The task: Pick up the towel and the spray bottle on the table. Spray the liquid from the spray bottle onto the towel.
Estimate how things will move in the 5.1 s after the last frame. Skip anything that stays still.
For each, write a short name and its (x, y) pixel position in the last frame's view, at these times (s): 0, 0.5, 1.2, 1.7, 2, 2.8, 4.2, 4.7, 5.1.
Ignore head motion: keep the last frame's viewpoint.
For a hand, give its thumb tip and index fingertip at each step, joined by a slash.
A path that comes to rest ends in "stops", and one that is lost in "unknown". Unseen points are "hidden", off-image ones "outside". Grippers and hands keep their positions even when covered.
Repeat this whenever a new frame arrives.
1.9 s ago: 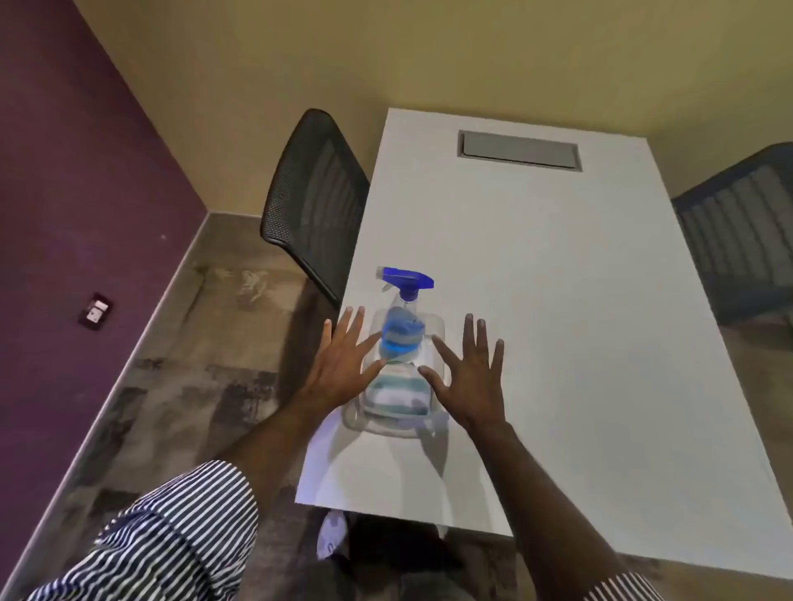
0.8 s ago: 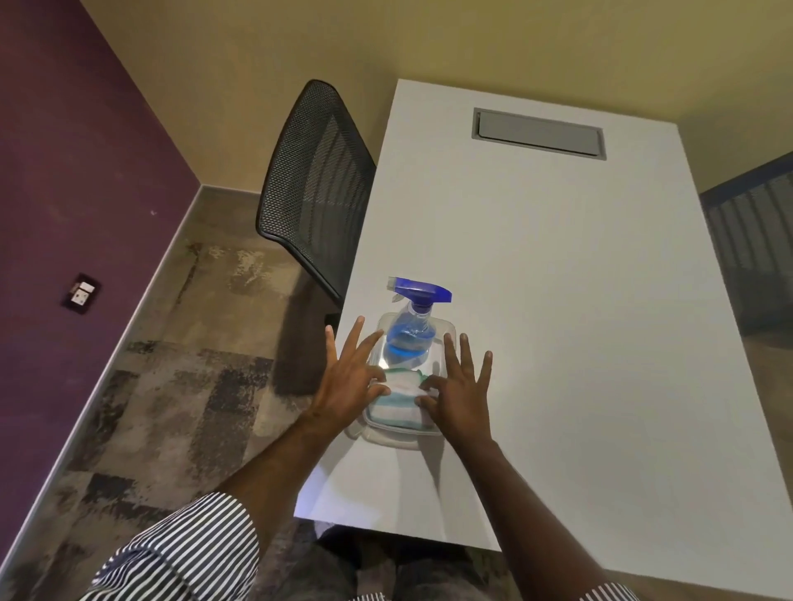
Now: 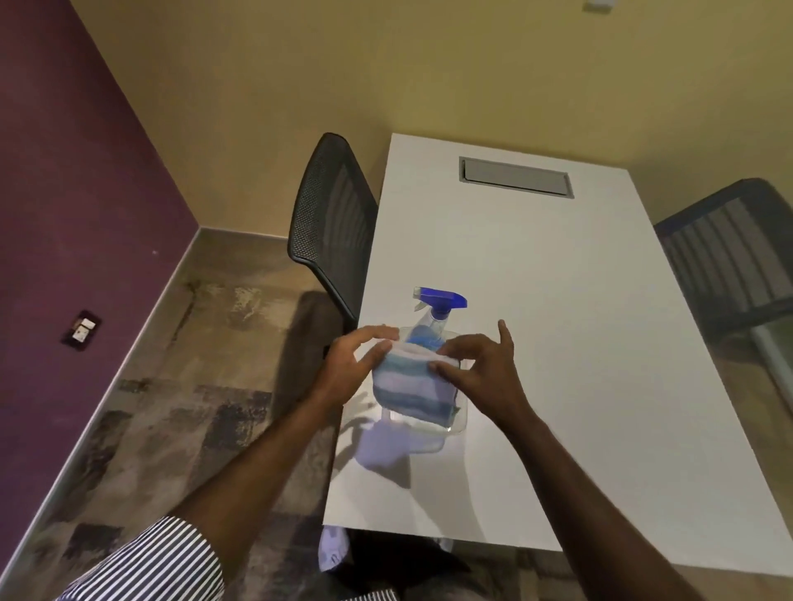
green and white striped towel: (415, 384) (385, 368) (345, 341) (348, 326) (339, 322) (320, 241) (315, 245) (356, 275) (370, 270)
left hand: (391, 340)/(396, 339) (377, 333)/(383, 322) (314, 308)/(335, 309) (323, 297)/(320, 299) (305, 286)/(305, 295) (264, 172)/(298, 183) (264, 180)/(289, 189) (308, 223)/(332, 231) (324, 224)/(344, 230)
right hand: (431, 355)/(437, 358) (410, 307)/(414, 301) (424, 340)/(435, 299) (422, 317)/(414, 294) (421, 313)/(416, 301) (398, 285)/(420, 255) (413, 292)/(421, 281) (421, 316)/(422, 306) (423, 331)/(419, 282)

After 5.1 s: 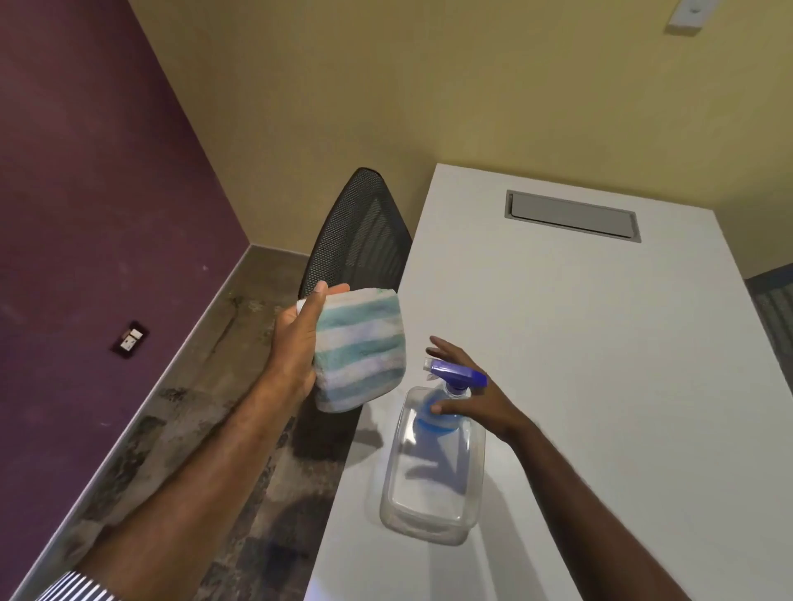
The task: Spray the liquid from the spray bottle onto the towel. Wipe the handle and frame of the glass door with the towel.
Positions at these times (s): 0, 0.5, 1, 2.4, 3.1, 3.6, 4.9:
green and white striped towel: (358, 348) (389, 308) (558, 480) hidden hidden hidden hidden
blue spray bottle: (445, 399) (434, 418) (434, 418) hidden hidden hidden hidden
left hand: (320, 283)/(345, 289) (349, 209)/(385, 229) (699, 331)/(680, 254) unknown
right hand: (429, 409)/(432, 347) (417, 363)/(436, 259) (636, 380)/(657, 391) unknown

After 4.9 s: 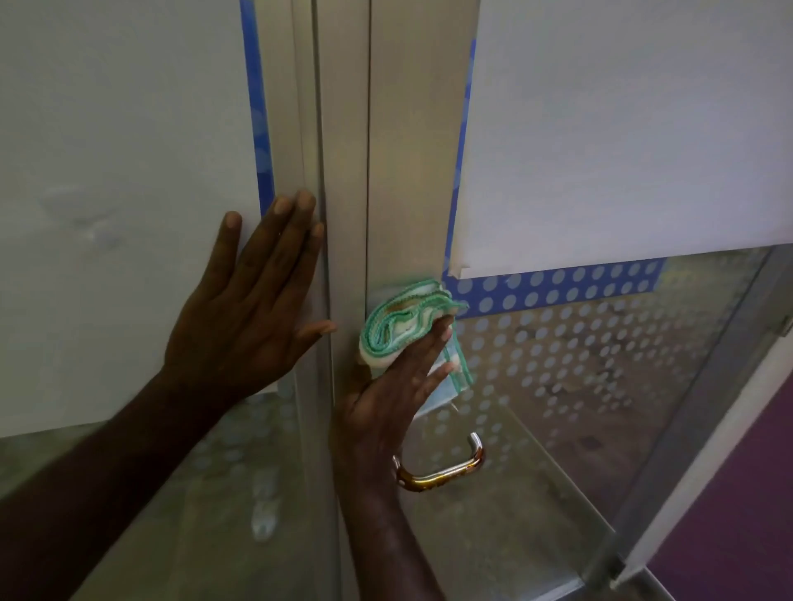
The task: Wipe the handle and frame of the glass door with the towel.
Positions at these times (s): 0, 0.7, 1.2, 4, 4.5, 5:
green and white striped towel: (413, 337) (438, 362) (450, 344) (430, 317) (430, 355) (452, 318)
right hand: (370, 349)/(439, 326) (394, 370)/(459, 355) (404, 343)/(470, 331) (379, 313)/(443, 319) (377, 343)/(446, 349) (421, 314)/(444, 311)

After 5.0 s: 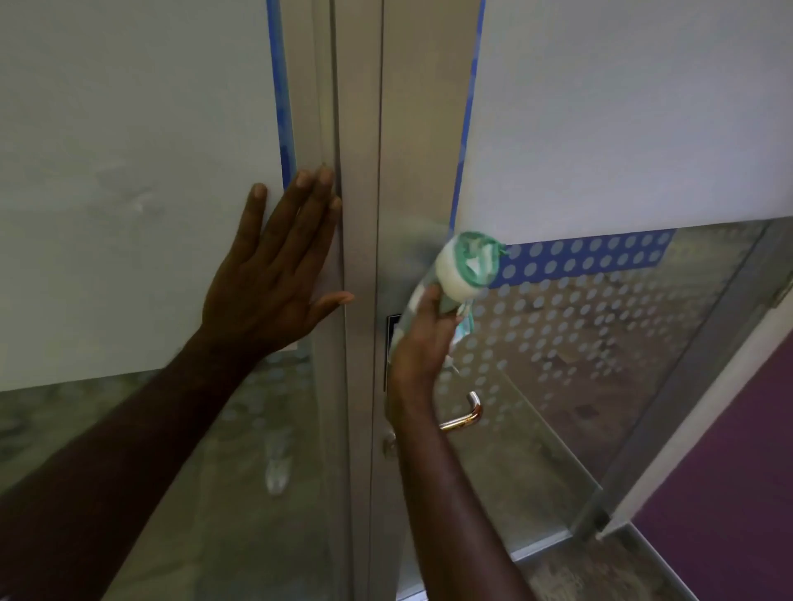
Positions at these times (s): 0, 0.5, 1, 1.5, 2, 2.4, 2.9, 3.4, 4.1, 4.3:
green and white striped towel: (455, 285) (531, 379) (401, 339) (407, 346) (409, 357) (511, 341) (432, 340) (510, 341) (458, 416) (432, 424)
left hand: (355, 282)/(327, 191) (360, 341)/(352, 278) (346, 333)/(347, 281) (338, 330)/(347, 283) (339, 324)/(343, 269) (344, 306)/(338, 249) (337, 302)/(337, 251) (340, 303)/(338, 251) stops
right hand: (426, 281)/(448, 279) (523, 383)/(510, 376) (378, 368)/(405, 308) (386, 366)/(420, 321) (412, 391)/(425, 333) (507, 371)/(519, 331) (415, 360)/(440, 313) (503, 372)/(527, 325) (438, 431)/(460, 393) (406, 452)/(426, 396)

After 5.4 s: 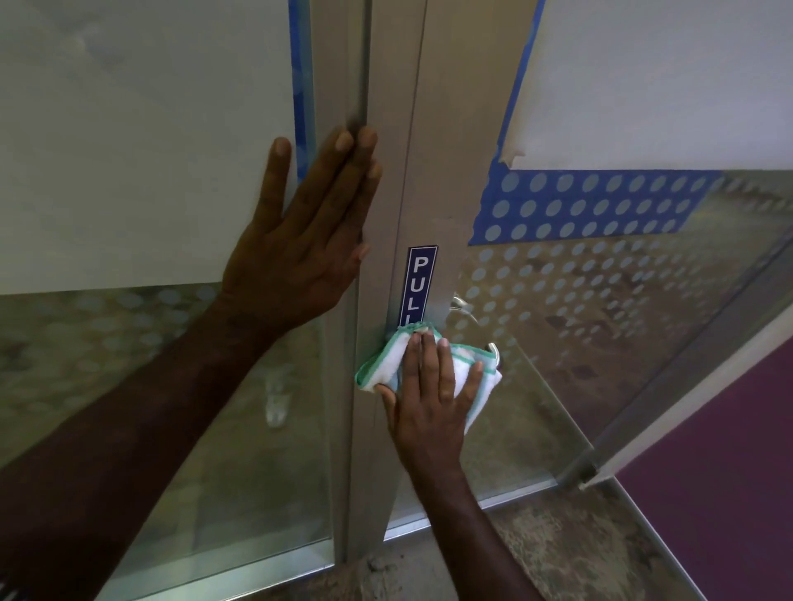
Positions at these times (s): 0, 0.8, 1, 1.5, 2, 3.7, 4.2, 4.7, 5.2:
green and white striped towel: (428, 369) (439, 370) (441, 374) (449, 374) (457, 374) hidden hidden (536, 396) (426, 377)
right hand: (385, 376)/(422, 337) (414, 375)/(422, 352) (416, 380)/(416, 358) (415, 386)/(415, 359) (427, 394)/(426, 364) unknown

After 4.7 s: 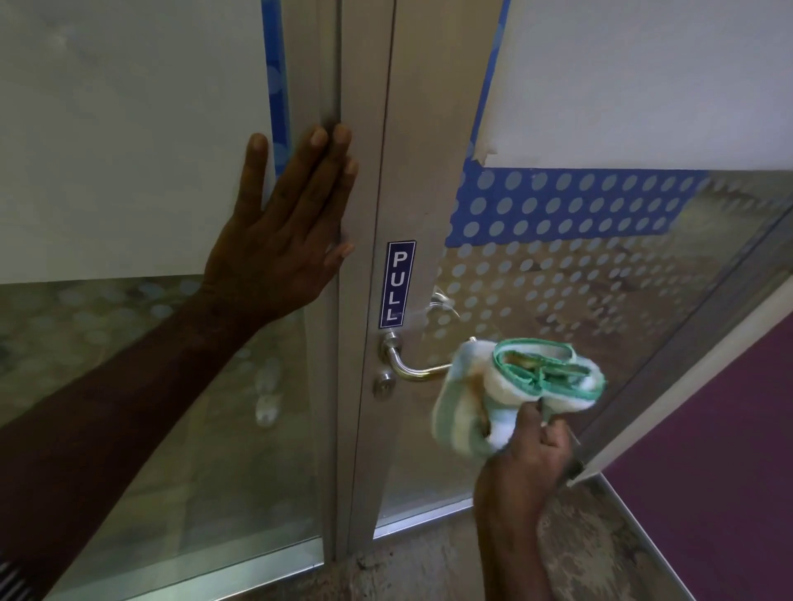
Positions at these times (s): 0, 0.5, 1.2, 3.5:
green and white striped towel: (511, 387) (407, 370) (409, 369) (425, 387)
right hand: (511, 396)/(514, 379) (386, 398)/(385, 348) (397, 394)/(382, 352) (424, 384)/(447, 363)

